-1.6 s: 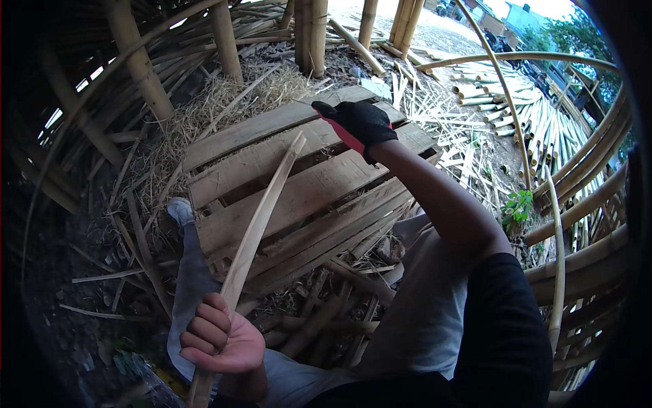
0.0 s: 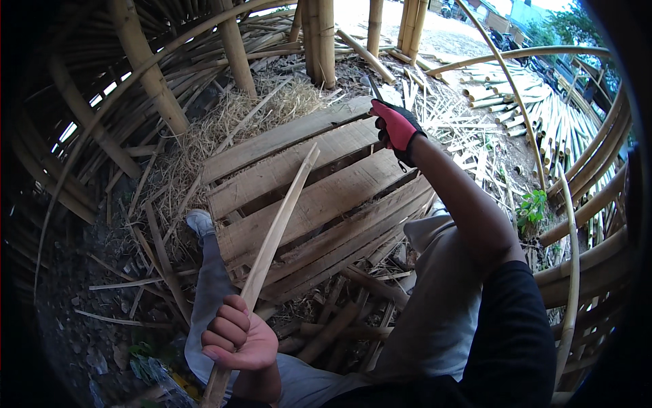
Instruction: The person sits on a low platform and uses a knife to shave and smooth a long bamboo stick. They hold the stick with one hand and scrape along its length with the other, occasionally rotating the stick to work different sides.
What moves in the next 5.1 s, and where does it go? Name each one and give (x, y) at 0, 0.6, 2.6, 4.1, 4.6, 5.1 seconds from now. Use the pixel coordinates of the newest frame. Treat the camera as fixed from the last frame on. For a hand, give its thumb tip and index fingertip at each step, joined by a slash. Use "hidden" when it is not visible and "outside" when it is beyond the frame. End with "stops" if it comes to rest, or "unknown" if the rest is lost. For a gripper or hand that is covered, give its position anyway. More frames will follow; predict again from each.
long bamboo strip: (260, 267) (260, 268) (259, 268) hidden (257, 272) (252, 280)
knife with pink handle: (378, 96) (355, 119) (368, 114) (338, 124) (262, 222) (280, 222)
right hand: (372, 102)/(369, 114) (365, 109)/(356, 138) (369, 124)/(376, 128) (340, 113)/(339, 108) (286, 235)/(292, 223) (291, 229)/(298, 222)

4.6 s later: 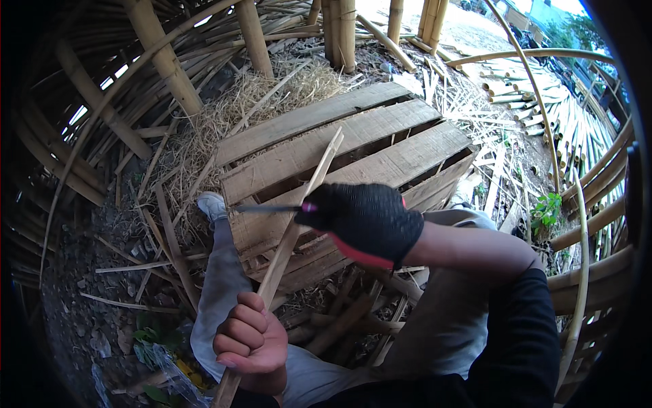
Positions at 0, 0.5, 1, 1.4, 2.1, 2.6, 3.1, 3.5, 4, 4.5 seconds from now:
long bamboo strip: (277, 265) (271, 274) (272, 277) (269, 281) (271, 284) (273, 283) (283, 281) (284, 284) (278, 283) (293, 273)
knife with pink handle: (283, 209) (302, 210) (298, 207) (302, 186) (273, 246) (281, 227) (272, 255) (298, 209) (289, 225) (347, 143)
left hand: (216, 358)/(248, 350) (220, 328)/(251, 325) (222, 330)/(253, 331) (221, 332)/(248, 334) (214, 333)/(248, 335) (235, 346)/(256, 342) (235, 351)/(264, 344) (235, 345)/(262, 345) (225, 344)/(257, 344) (238, 338)/(264, 341)
right hand: (309, 225)/(315, 212) (313, 218)/(321, 211) (311, 216)/(322, 206) (318, 207)/(323, 197) (300, 254)/(311, 238) (303, 234)/(307, 227) (299, 262)/(313, 247) (318, 219)/(320, 211) (318, 234)/(314, 220) (360, 150)/(356, 149)

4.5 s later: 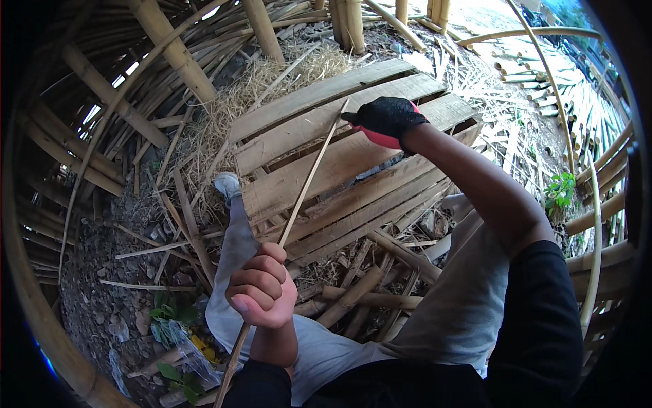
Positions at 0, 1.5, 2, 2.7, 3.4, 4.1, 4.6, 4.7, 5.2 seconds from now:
long bamboo strip: (285, 235) (266, 242) (262, 243) (265, 238) (276, 244) (280, 233) (273, 237) (271, 241) (267, 239)
knife with pink handle: (339, 117) (294, 156) (277, 188) (263, 209) (294, 153) (318, 124) (299, 137) (288, 150) (297, 136)
left hand: (231, 295)/(261, 304) (207, 292)/(244, 305) (203, 295)/(239, 305) (211, 298)/(246, 308) (248, 324)/(262, 315) (230, 315)/(260, 309) (218, 309)/(252, 311) (214, 316)/(250, 314) (213, 317)/(248, 319)
right hand: (351, 123)/(350, 123) (314, 161)/(308, 157) (298, 185)/(311, 176) (285, 208)/(305, 198) (323, 166)/(322, 169) (317, 120)/(343, 152) (298, 131)/(325, 166) (292, 149)/(325, 180) (296, 139)/(322, 175)

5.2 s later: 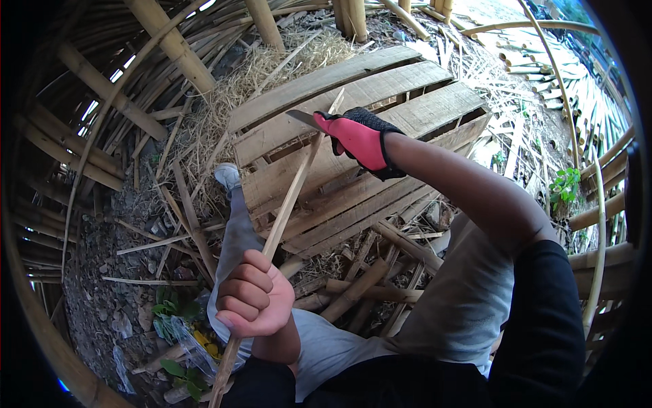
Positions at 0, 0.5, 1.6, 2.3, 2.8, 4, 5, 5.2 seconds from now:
long bamboo strip: (277, 231) (271, 234) (267, 232) (279, 235) (323, 220) (368, 131) (466, 115) (449, 105)
knife with pink handle: (310, 120) (284, 150) (281, 147) (322, 127) (320, 164) (466, 64) (490, 108) (455, 87)
left hand: (217, 315)/(254, 315) (206, 327)/(247, 322) (203, 326)/(247, 317) (229, 292)/(262, 293) (328, 244)/(298, 189) (258, 304)/(202, 270) (387, 241)/(375, 221) (377, 234)/(372, 235)
right hand: (308, 123)/(335, 162) (284, 148)/(321, 180) (284, 151)/(313, 183) (326, 150)/(324, 137) (344, 176)/(335, 156) (474, 63)/(473, 63) (489, 87)/(490, 72) (461, 78)/(464, 63)

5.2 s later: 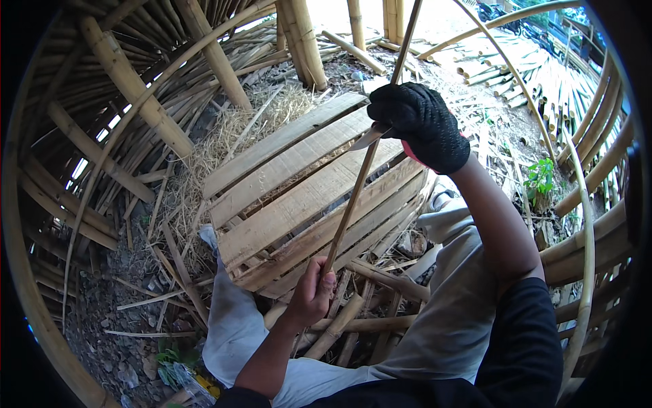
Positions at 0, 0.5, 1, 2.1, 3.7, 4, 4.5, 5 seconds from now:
long bamboo strip: (373, 151) (322, 159) (298, 171) (316, 167) (301, 178) (302, 184) (299, 184) (312, 179)
knife with pink handle: (371, 136) (302, 184) (270, 248) (299, 103) (285, 144) (285, 170) (282, 131) (286, 154)
left hand: (332, 273)/(331, 275) (301, 284)/(315, 289) (287, 285)/(299, 294) (298, 285)/(309, 292) (291, 283)/(299, 296) (290, 284)/(299, 297) (290, 284)/(299, 297) (295, 285)/(302, 300)
right hand: (376, 125)/(376, 111) (322, 180)/(324, 166) (279, 243)/(316, 236) (323, 123)/(339, 140) (311, 157)/(320, 161) (309, 181)/(319, 184) (308, 161)/(320, 167) (316, 168)/(326, 173)

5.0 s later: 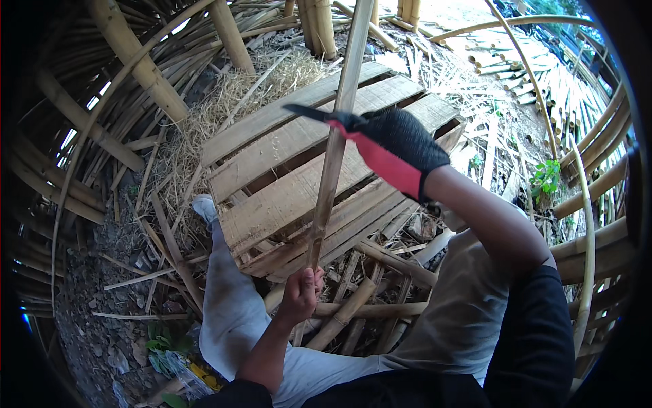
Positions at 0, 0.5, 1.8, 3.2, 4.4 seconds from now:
long bamboo strip: (335, 148) (331, 146) (348, 138) (338, 149) (328, 154)
knife with pink handle: (318, 114) (348, 91) (370, 45) (332, 118) (323, 129)
right hand: (354, 135)/(362, 142) (376, 117)/(380, 141) (391, 72)/(391, 89) (363, 122)/(366, 129) (351, 140)/(356, 147)

